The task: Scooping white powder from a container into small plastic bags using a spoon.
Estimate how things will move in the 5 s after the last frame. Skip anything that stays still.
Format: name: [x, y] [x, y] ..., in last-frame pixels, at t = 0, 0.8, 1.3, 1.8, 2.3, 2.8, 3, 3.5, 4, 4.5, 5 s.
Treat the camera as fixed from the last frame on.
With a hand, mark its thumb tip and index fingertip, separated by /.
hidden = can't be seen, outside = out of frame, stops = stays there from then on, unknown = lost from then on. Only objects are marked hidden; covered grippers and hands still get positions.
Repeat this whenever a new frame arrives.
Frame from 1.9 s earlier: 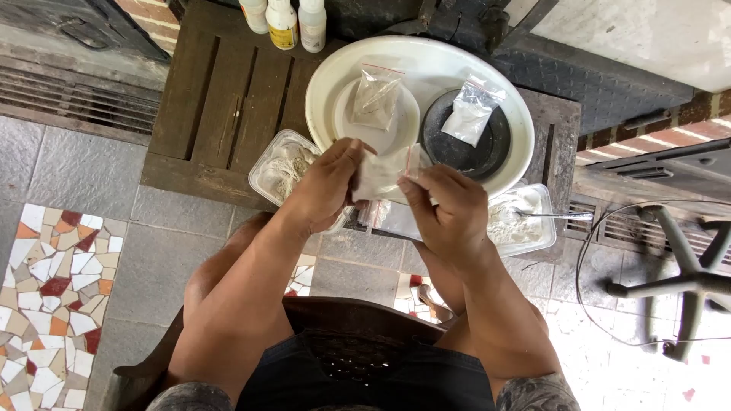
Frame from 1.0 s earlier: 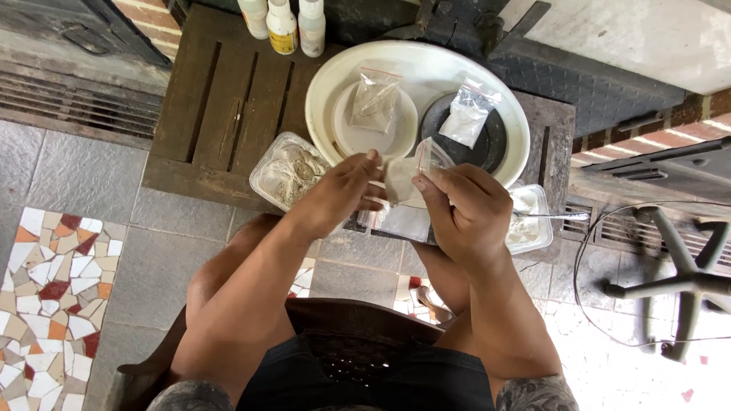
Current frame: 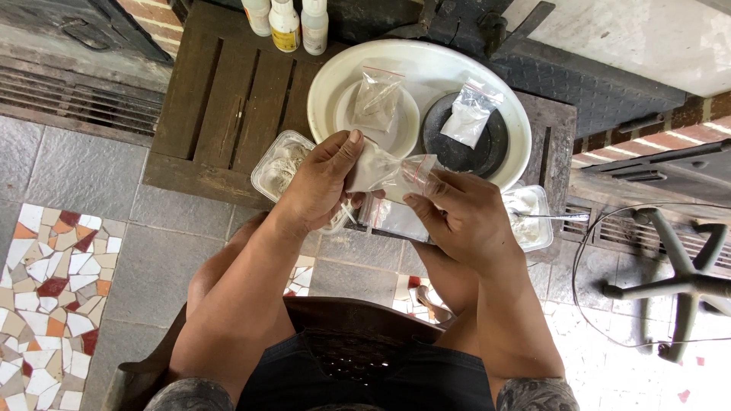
clear zip bag of powder: [386, 170] [376, 166] [311, 152] [296, 120] [301, 121] [305, 123] [304, 123] [304, 124] [303, 122] [302, 120] [288, 115]
white plastic spoon: [345, 211] [345, 211] [345, 211] [345, 211] [335, 180] [341, 173] [341, 173] [354, 166] [340, 164] [337, 167] [343, 163]
left hand: [362, 130]/[376, 154] [344, 119]/[356, 143] [297, 99]/[317, 116] [274, 86]/[286, 108] [276, 90]/[287, 109] [279, 94]/[293, 107] [279, 94]/[290, 111] [284, 95]/[287, 113] [278, 92]/[287, 110] [278, 91]/[287, 107] [261, 84]/[279, 101]
right hand: [414, 188]/[407, 175] [403, 204]/[400, 174] [342, 251]/[335, 196] [325, 238]/[328, 211] [342, 216]/[339, 206] [344, 211]/[341, 204] [345, 210]/[341, 204] [344, 209]/[345, 203] [340, 208]/[338, 201] [339, 209]/[334, 202] [353, 198]/[348, 192]

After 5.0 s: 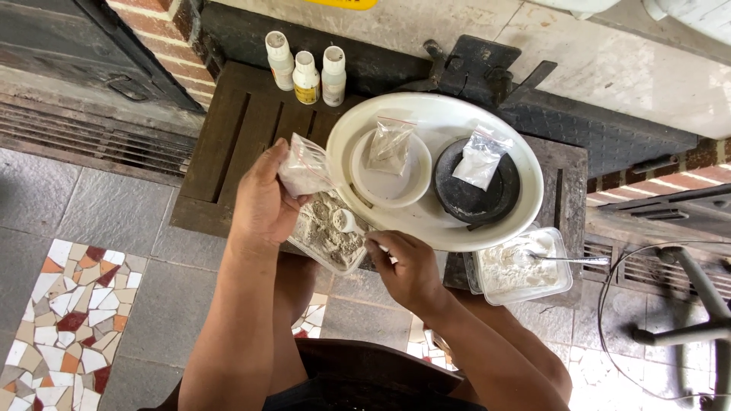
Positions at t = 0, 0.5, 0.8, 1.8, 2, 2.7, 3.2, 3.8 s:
clear zip bag of powder: [306, 168] [297, 166] [329, 193] [344, 202] [346, 202] [361, 193] [369, 195] [312, 160]
white plastic spoon: [358, 229] [398, 228] [428, 226] [417, 226] [411, 226] [411, 225] [410, 225] [414, 230]
left hand: [283, 141]/[298, 155] [273, 140]/[276, 160] [314, 160]/[317, 178] [334, 167]/[333, 187] [336, 164]/[337, 186] [330, 161]/[345, 177] [337, 162]/[355, 178] [272, 142]/[306, 153]
right hand: [366, 243]/[362, 238] [449, 241]/[434, 237] [481, 243]/[468, 233] [447, 245]/[439, 238] [441, 242]/[431, 233] [438, 243]/[428, 239] [439, 247]/[426, 245] [453, 255]/[439, 253]

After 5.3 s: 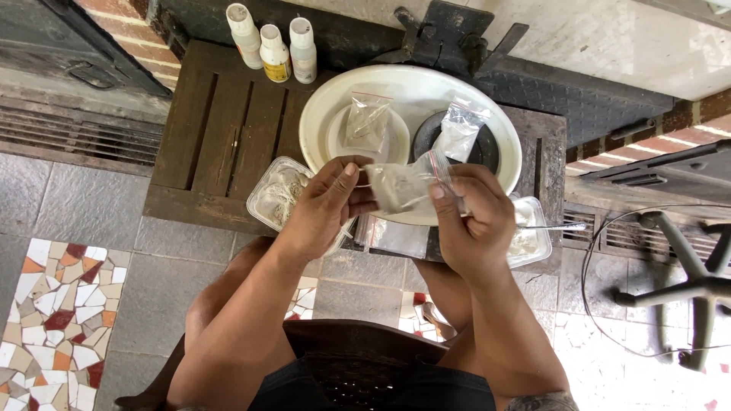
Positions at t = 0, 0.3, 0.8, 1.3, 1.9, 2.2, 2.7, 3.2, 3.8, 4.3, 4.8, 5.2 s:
clear zip bag of powder: [408, 185] [434, 182] [426, 188] [431, 206] [407, 194] [400, 194] [347, 170] [294, 130] [289, 140] [284, 135] [238, 118] [238, 118]
white plastic spoon: [339, 236] [339, 236] [339, 236] [339, 236] [339, 236] [339, 236] [339, 236] [322, 222] [325, 211] [321, 204] [291, 206] [273, 216]
left hand: [351, 166]/[371, 159] [335, 154]/[357, 152] [357, 168]/[366, 167] [377, 179]/[419, 193] [360, 173]/[384, 165] [352, 168]/[375, 161] [287, 136]/[329, 138] [235, 113]/[280, 122] [232, 113]/[275, 128] [222, 110]/[265, 125] [175, 106]/[218, 108] [173, 107]/[211, 106]
right hand: [439, 186]/[439, 198] [447, 180]/[449, 190] [432, 178]/[438, 196] [480, 193]/[464, 208] [443, 199]/[440, 203] [433, 212]/[430, 197] [415, 221]/[415, 192] [341, 249]/[334, 219] [343, 224]/[337, 218] [337, 226]/[334, 220] [310, 227]/[310, 232] [291, 242]/[290, 234]

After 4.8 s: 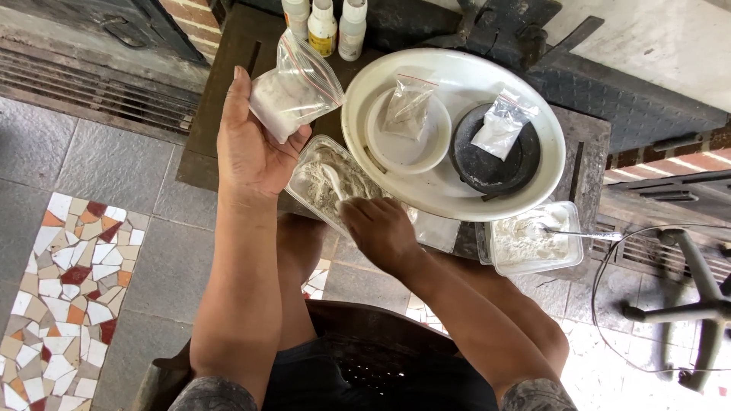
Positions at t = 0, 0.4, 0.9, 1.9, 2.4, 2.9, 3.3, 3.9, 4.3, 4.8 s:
white plastic spoon: [337, 186] [321, 194] [332, 181] [335, 205] [364, 213] [375, 222] [366, 234] [351, 235] [334, 214] [323, 206]
right hand: [346, 209]/[346, 214] [328, 222]/[328, 215] [339, 198]/[339, 195] [343, 235]/[340, 227] [368, 238]/[366, 231] [374, 246]/[374, 237] [367, 262]/[368, 254] [355, 263]/[354, 257] [341, 239]/[339, 234] [331, 229]/[329, 223]

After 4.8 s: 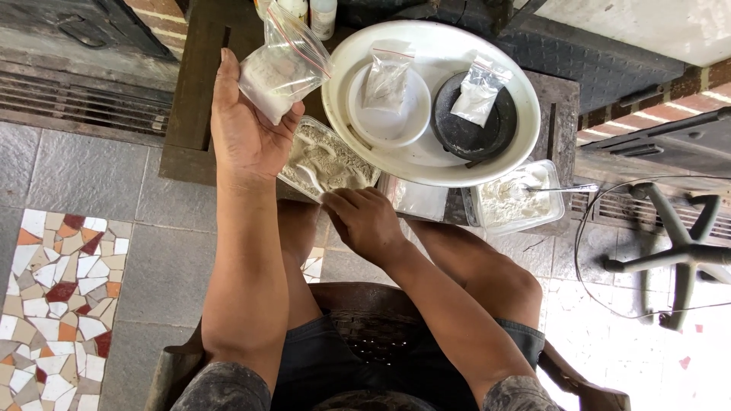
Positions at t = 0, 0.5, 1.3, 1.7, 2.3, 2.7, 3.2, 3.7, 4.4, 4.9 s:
clear zip bag of powder: [282, 67] [281, 65] [285, 68] [287, 67] [295, 70] [295, 71] [295, 71] [301, 74] [359, 116] [365, 121]
white plastic spoon: [315, 183] [323, 160] [353, 182] [365, 190] [357, 183] [355, 184] [365, 178] [413, 163] [483, 127] [469, 127]
left hand: [223, 54]/[263, 58] [221, 52]/[262, 56] [228, 52]/[265, 56] [229, 53]/[265, 58] [239, 51]/[270, 56] [237, 51]/[271, 57] [238, 54]/[268, 58] [250, 60]/[260, 51] [336, 79]/[345, 93] [339, 78]/[353, 105]
right hand: [325, 206]/[323, 200] [326, 183]/[322, 173] [358, 207]/[354, 200] [365, 213]/[366, 205] [365, 203]/[364, 197] [366, 196]/[361, 190] [376, 186]/[373, 182] [455, 166]/[445, 167] [551, 137]/[542, 134] [530, 132]/[507, 136]

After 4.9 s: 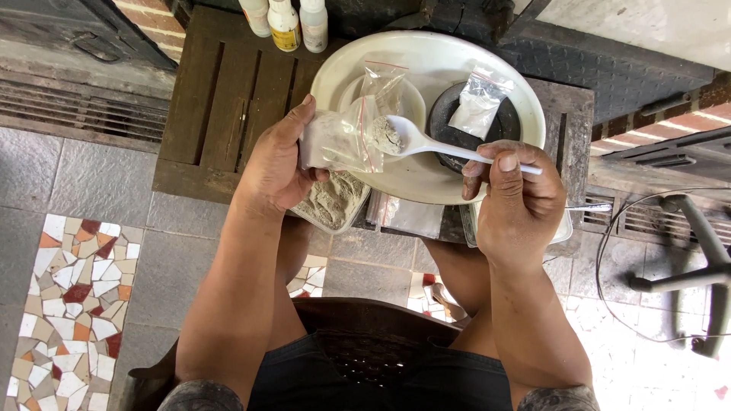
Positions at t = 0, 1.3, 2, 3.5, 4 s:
clear zip bag of powder: [342, 139] [359, 141] [290, 98] [407, 137] [402, 139]
white plastic spoon: [445, 148] [428, 155] [337, 187] hidden hidden
left hand: [311, 97]/[330, 123] [301, 98]/[351, 122] [228, 85]/[283, 83] [408, 179]/[406, 158] [395, 178]/[392, 158]
right hand: [511, 156]/[488, 159] [477, 179]/[455, 169] [354, 198]/[341, 190] [439, 161]/[432, 159] [402, 176]/[410, 164]

